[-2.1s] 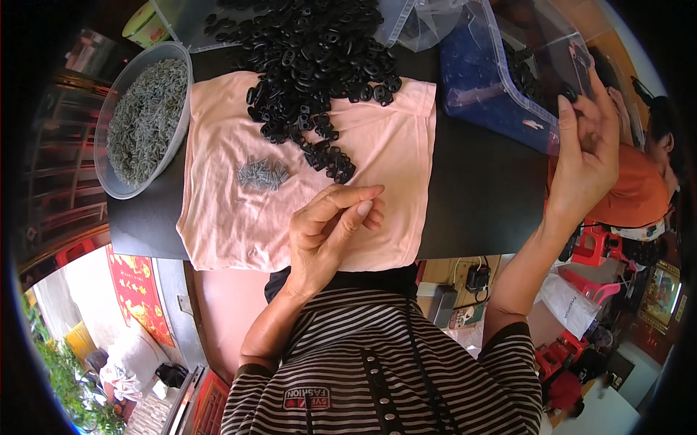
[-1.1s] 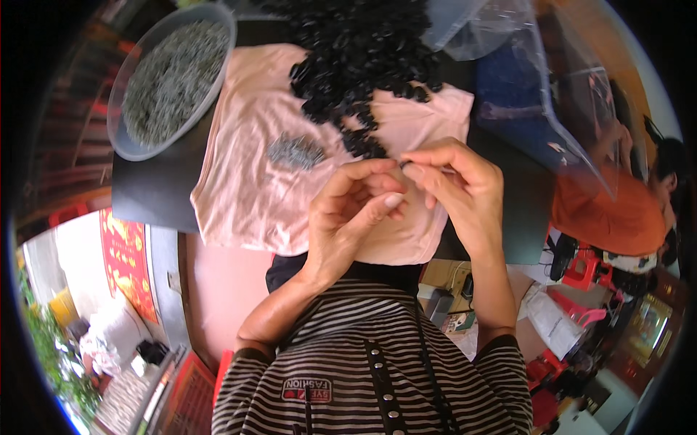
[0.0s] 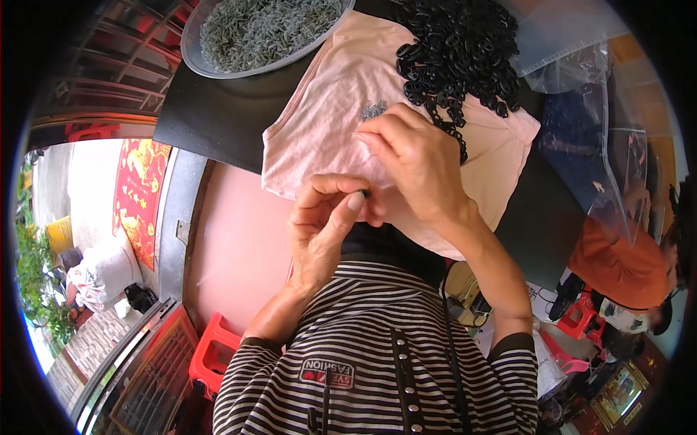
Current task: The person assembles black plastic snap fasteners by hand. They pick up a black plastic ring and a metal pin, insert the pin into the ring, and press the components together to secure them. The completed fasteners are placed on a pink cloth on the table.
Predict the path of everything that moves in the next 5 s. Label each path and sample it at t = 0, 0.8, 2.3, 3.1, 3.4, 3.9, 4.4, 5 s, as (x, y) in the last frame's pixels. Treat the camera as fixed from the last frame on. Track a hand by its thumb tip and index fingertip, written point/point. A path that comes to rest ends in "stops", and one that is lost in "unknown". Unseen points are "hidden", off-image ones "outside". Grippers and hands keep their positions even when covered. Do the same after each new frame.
small black plastic ring insert: (364, 194) (406, 169) (388, 171) (469, 179) (468, 181) (466, 182) (472, 179) (461, 179)
small metal spring pin: hidden (414, 171) hidden (489, 184) (482, 183) (478, 185) (485, 182) (471, 183)
left hand: (358, 198)/(361, 184) (399, 178)/(399, 165) (392, 173)/(393, 159) (464, 181)/(470, 171) (463, 183)/(469, 174) (461, 184)/(467, 175) (467, 182)/(472, 173) (459, 181)/(463, 177)
right hand: (371, 137)/(374, 134) (424, 176)/(424, 170) (438, 194)/(446, 183) (501, 189)/(498, 177) (494, 188)/(491, 178) (491, 189)/(489, 182) (495, 186)/(495, 175) (484, 189)/(481, 175)

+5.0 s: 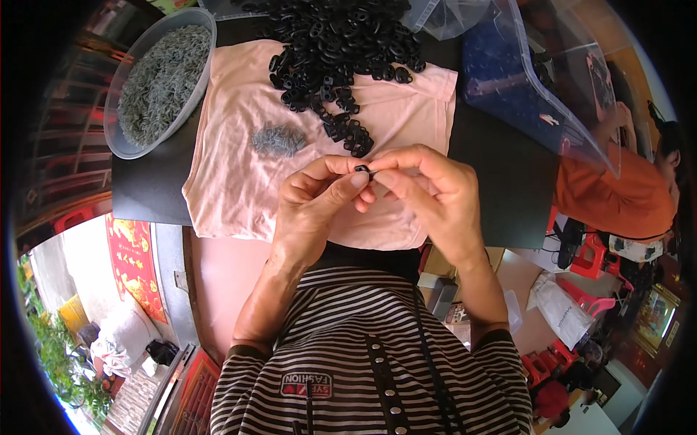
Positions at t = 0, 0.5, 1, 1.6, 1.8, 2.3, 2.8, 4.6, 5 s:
small black plastic ring insert: (363, 171) (371, 184) (364, 181) (360, 181) (360, 179) (394, 168) (398, 159) (395, 155) (403, 172)
small metal spring pin: (372, 172) (381, 187) (374, 185) (369, 184) (368, 181) (405, 168) (410, 156) hidden hidden
black oval plastic fastener shell: hidden (400, 75) (382, 84) (398, 130) (403, 146) (426, 146) (425, 143) (403, 154) (409, 172)
left hand: (359, 174)/(367, 167) (367, 190)/(373, 181) (364, 185)/(367, 180) (361, 184)/(363, 178) (356, 183)/(361, 174) (389, 170)/(395, 167) (391, 162)/(399, 160) (376, 156)/(395, 150) (390, 189)/(394, 151)
right hand: (387, 173)/(381, 160) (399, 84)/(406, 74) (384, 96)/(398, 81) (404, 147)/(411, 140) (406, 155)/(411, 147) (442, 151)/(433, 129) (444, 153)/(438, 136) (400, 175)/(414, 134) (407, 194)/(420, 156)

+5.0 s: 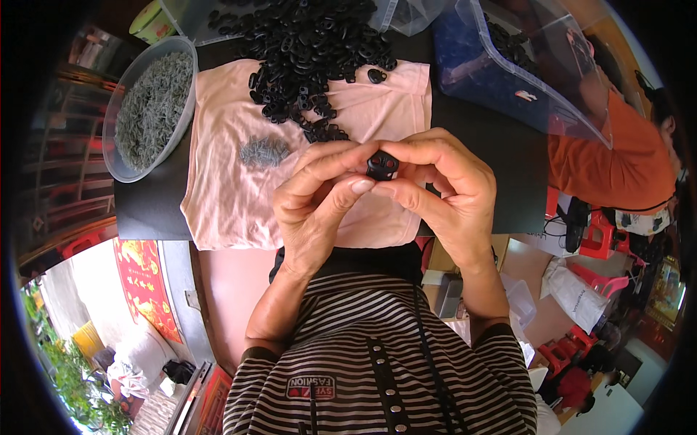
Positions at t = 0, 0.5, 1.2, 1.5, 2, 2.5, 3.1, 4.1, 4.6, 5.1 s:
black oval plastic fastener shell: (382, 165) (377, 180) hidden hidden hidden hidden hidden hidden hidden hidden
black oval plastic fastener shell: (376, 76) (376, 76) (376, 76) (376, 76) (378, 81) (363, 114) (346, 167) (362, 160) (378, 149) (378, 149)
left hand: (366, 184)/(364, 146) (365, 198)/(365, 175) (361, 180)/(360, 147) (367, 181)/(377, 169) (365, 182)/(376, 171) (345, 164)/(347, 145) (344, 178)/(346, 178) (350, 172)/(349, 148) (352, 182)/(356, 170) (358, 188)/(364, 180)
right hand: (384, 187)/(390, 148) (382, 199)/(382, 166) (502, 103)/(510, 86) (522, 73)/(530, 61) (384, 90)/(387, 78) (374, 126)/(371, 115) (365, 178)/(358, 162) (378, 163)/(377, 158) (393, 113)/(389, 102) (393, 113)/(393, 105)

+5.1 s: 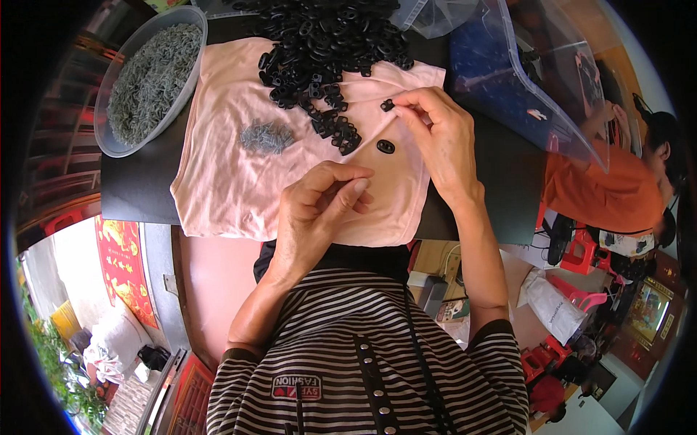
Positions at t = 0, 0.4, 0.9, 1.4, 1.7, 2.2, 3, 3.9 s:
small black plastic ring insert: (387, 105) (389, 110) (333, 209) (301, 219) (298, 203) (325, 178) (341, 174) (356, 207)
small metal spring pin: hidden hidden hidden hidden hidden (333, 176) (351, 174) (368, 208)
left hand: (363, 185)/(367, 177) (363, 187)/(368, 180) (333, 219)/(336, 202) (296, 226)/(303, 214) (290, 207)/(301, 198) (311, 183)/(327, 174) (332, 177)/(346, 171) (353, 208)/(359, 204)
right hand: (404, 112)/(404, 105) (405, 114)/(404, 103) (351, 212)/(353, 198) (311, 177)/(298, 164) (313, 173)/(309, 162) (347, 173)/(342, 164) (365, 177)/(362, 162) (399, 154)/(398, 144)

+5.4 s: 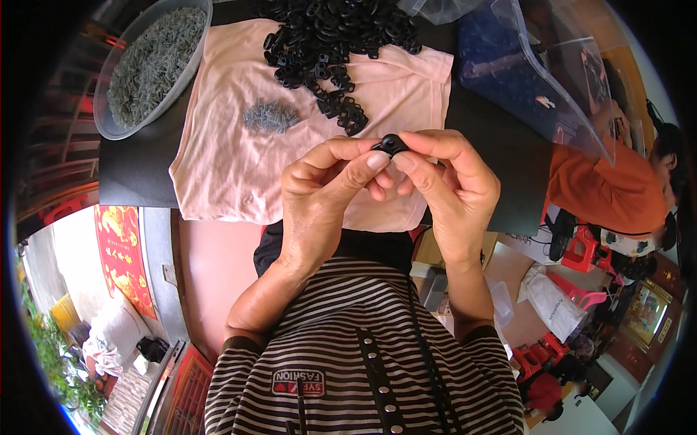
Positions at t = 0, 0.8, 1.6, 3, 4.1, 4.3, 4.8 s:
black oval plastic fastener shell: (393, 145) (379, 143) (403, 177) (391, 140) hidden hidden hidden
small black plastic ring insert: (379, 149) (371, 140) (393, 176) (383, 141) hidden hidden hidden
black plastic fastener piece: hidden hidden hidden hidden (400, 54) (375, 73) (375, 73)
left hand: (375, 158)/(381, 147) (349, 151)/(362, 147) (384, 195)/(385, 166) (374, 155)/(373, 152) (383, 176)/(381, 171) (388, 182)/(386, 176) (389, 185)/(387, 175)
right hand: (407, 159)/(408, 135) (390, 170)/(400, 141) (406, 194)/(416, 161) (414, 146)/(412, 123) (403, 63)/(404, 40) (409, 58)/(409, 37) (420, 51)/(413, 27)

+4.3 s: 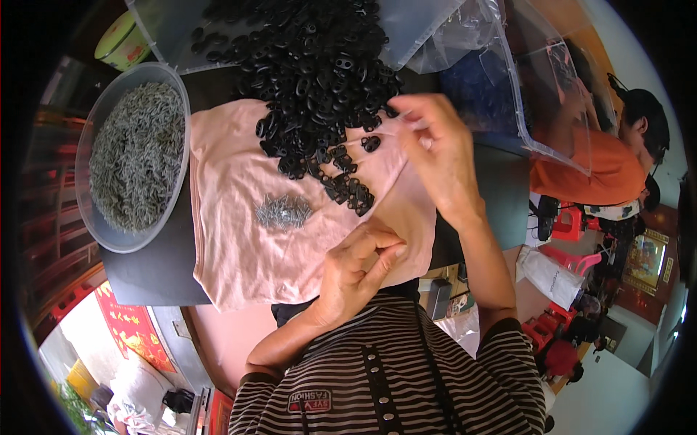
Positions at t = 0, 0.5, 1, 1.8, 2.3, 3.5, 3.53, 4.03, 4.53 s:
small black plastic ring insert: hidden hidden hidden hidden hidden hidden hidden (348, 265) (331, 267)
left hand: (400, 251)/(398, 246) (402, 254)/(399, 246) (393, 245)/(390, 240) (395, 243)/(390, 239) (395, 242)/(390, 238) (385, 241)/(385, 234) (381, 242)/(383, 232) (344, 276)/(338, 266) (329, 277)/(326, 262)
right hand: (403, 126)/(401, 103) (407, 105)/(397, 79) (409, 114)/(401, 92) (405, 126)/(393, 107) (401, 117)/(395, 100) (400, 140)/(393, 135) (401, 148)/(392, 144) (359, 271)/(355, 261) (320, 198)/(316, 191)

